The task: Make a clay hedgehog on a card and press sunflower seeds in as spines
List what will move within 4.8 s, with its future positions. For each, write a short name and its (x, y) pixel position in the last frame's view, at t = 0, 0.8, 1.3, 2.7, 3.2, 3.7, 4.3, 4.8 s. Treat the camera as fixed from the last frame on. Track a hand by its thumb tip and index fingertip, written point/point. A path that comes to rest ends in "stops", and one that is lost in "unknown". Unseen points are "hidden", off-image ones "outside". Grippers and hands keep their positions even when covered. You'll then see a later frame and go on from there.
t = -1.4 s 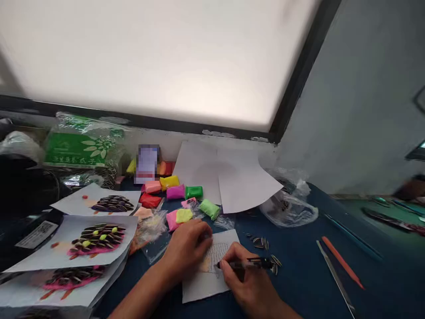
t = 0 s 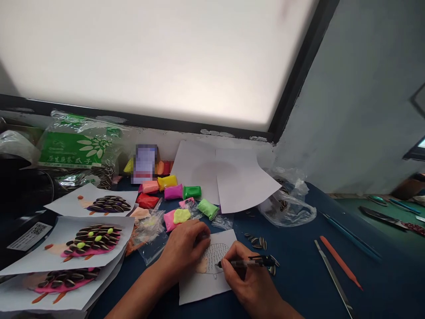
black pen: (246, 262) (245, 263) (250, 259) (249, 258) (250, 257) (250, 259) (251, 257) (251, 256)
right hand: (222, 258)/(227, 269) (222, 261)/(229, 271) (225, 255)/(233, 266) (227, 256)/(235, 266) (228, 254)/(233, 266) (228, 255)/(234, 266) (230, 254)/(236, 265) (231, 253)/(235, 265)

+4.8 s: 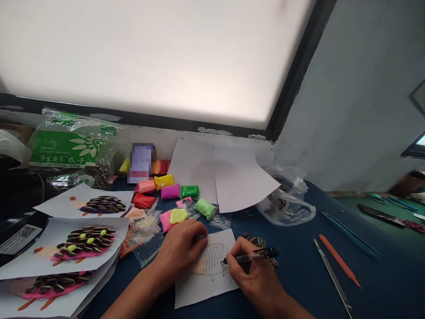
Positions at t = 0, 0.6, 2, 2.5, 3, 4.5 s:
right hand: (229, 253)/(233, 265) (228, 256)/(234, 266) (232, 253)/(237, 265) (235, 248)/(240, 261) stops

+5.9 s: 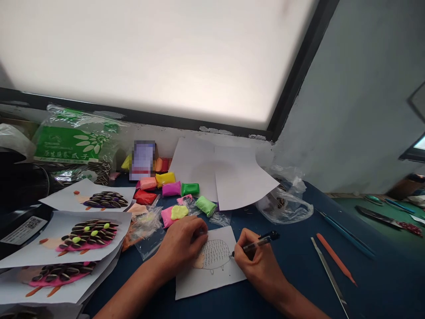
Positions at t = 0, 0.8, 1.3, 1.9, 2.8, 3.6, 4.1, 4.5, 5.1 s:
black pen: (254, 245) (244, 268) (240, 263) (241, 264) (243, 262) (247, 262) (245, 260) (245, 259) (249, 258)
right hand: (235, 246)/(242, 255) (219, 262)/(225, 276) (217, 260)/(222, 272) (216, 262)/(222, 274) (219, 260)/(226, 271) (224, 257)/(230, 269) (223, 256)/(227, 269) (223, 258)/(227, 269) (226, 256)/(231, 268)

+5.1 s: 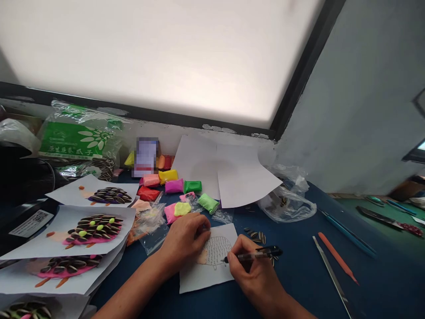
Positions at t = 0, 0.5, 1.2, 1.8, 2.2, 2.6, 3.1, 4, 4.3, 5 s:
black pen: (252, 255) (250, 255) (251, 255) (252, 253) (252, 253) (252, 253) (255, 251) (255, 250) (257, 247) (256, 247)
right hand: (230, 252)/(235, 264) (228, 252)/(234, 263) (228, 255)/(235, 264) (231, 251)/(235, 262) (232, 251)/(236, 262) (232, 253)/(237, 263) (234, 248)/(239, 259) (234, 251)/(239, 260) (238, 245)/(244, 256) (238, 246)/(242, 256)

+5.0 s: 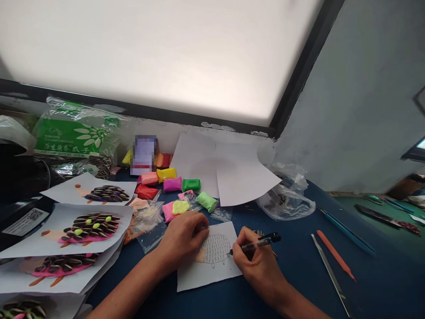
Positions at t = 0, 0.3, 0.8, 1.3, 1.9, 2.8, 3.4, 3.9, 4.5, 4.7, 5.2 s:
black pen: (254, 245) (255, 246) (258, 241) (260, 245) (256, 247) (256, 245) (262, 243) (262, 241) (261, 227) (253, 230) (242, 234)
left hand: (204, 230)/(206, 230) (205, 230)/(207, 230) (204, 230)/(206, 231) (205, 230)/(206, 231) (204, 230)/(206, 230) (204, 231)/(206, 231) (204, 230)/(206, 231) (203, 228)/(207, 230) (202, 229)/(206, 231) (200, 229)/(207, 229) (195, 228)/(202, 230)
right hand: (236, 244)/(240, 255) (236, 245)/(240, 256) (237, 242)/(245, 251) (238, 244)/(245, 254) (237, 246)/(243, 256) (236, 246)/(242, 254) (240, 242)/(247, 251) (239, 236)/(246, 249) (245, 221)/(246, 239) (245, 230)/(248, 240) (244, 237)/(244, 237)

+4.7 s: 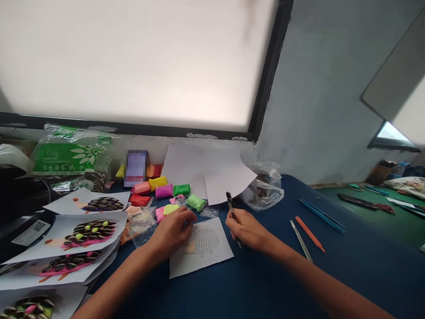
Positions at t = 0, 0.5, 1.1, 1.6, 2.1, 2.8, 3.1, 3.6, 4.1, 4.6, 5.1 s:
black pen: (234, 218) (227, 224) (223, 218) (223, 218) (223, 218) hidden hidden hidden hidden hidden hidden
left hand: (190, 224)/(196, 225) (185, 223)/(192, 225) (184, 230)/(191, 227) (184, 230)/(192, 228) (184, 230)/(192, 229) (182, 226)/(190, 227) (178, 223)/(187, 222) (181, 226)/(189, 232) (185, 218)/(190, 221) (174, 211)/(180, 207) (169, 212)/(180, 199)
right hand: (228, 220)/(231, 227) (229, 227)/(230, 228) (208, 247)/(199, 246) (206, 248)/(197, 246) (209, 257)/(192, 251) (225, 227)/(214, 222) (232, 228)/(226, 229) (225, 229)/(215, 229) (198, 212)/(196, 206) (199, 208)/(195, 203) (199, 212)/(197, 206)

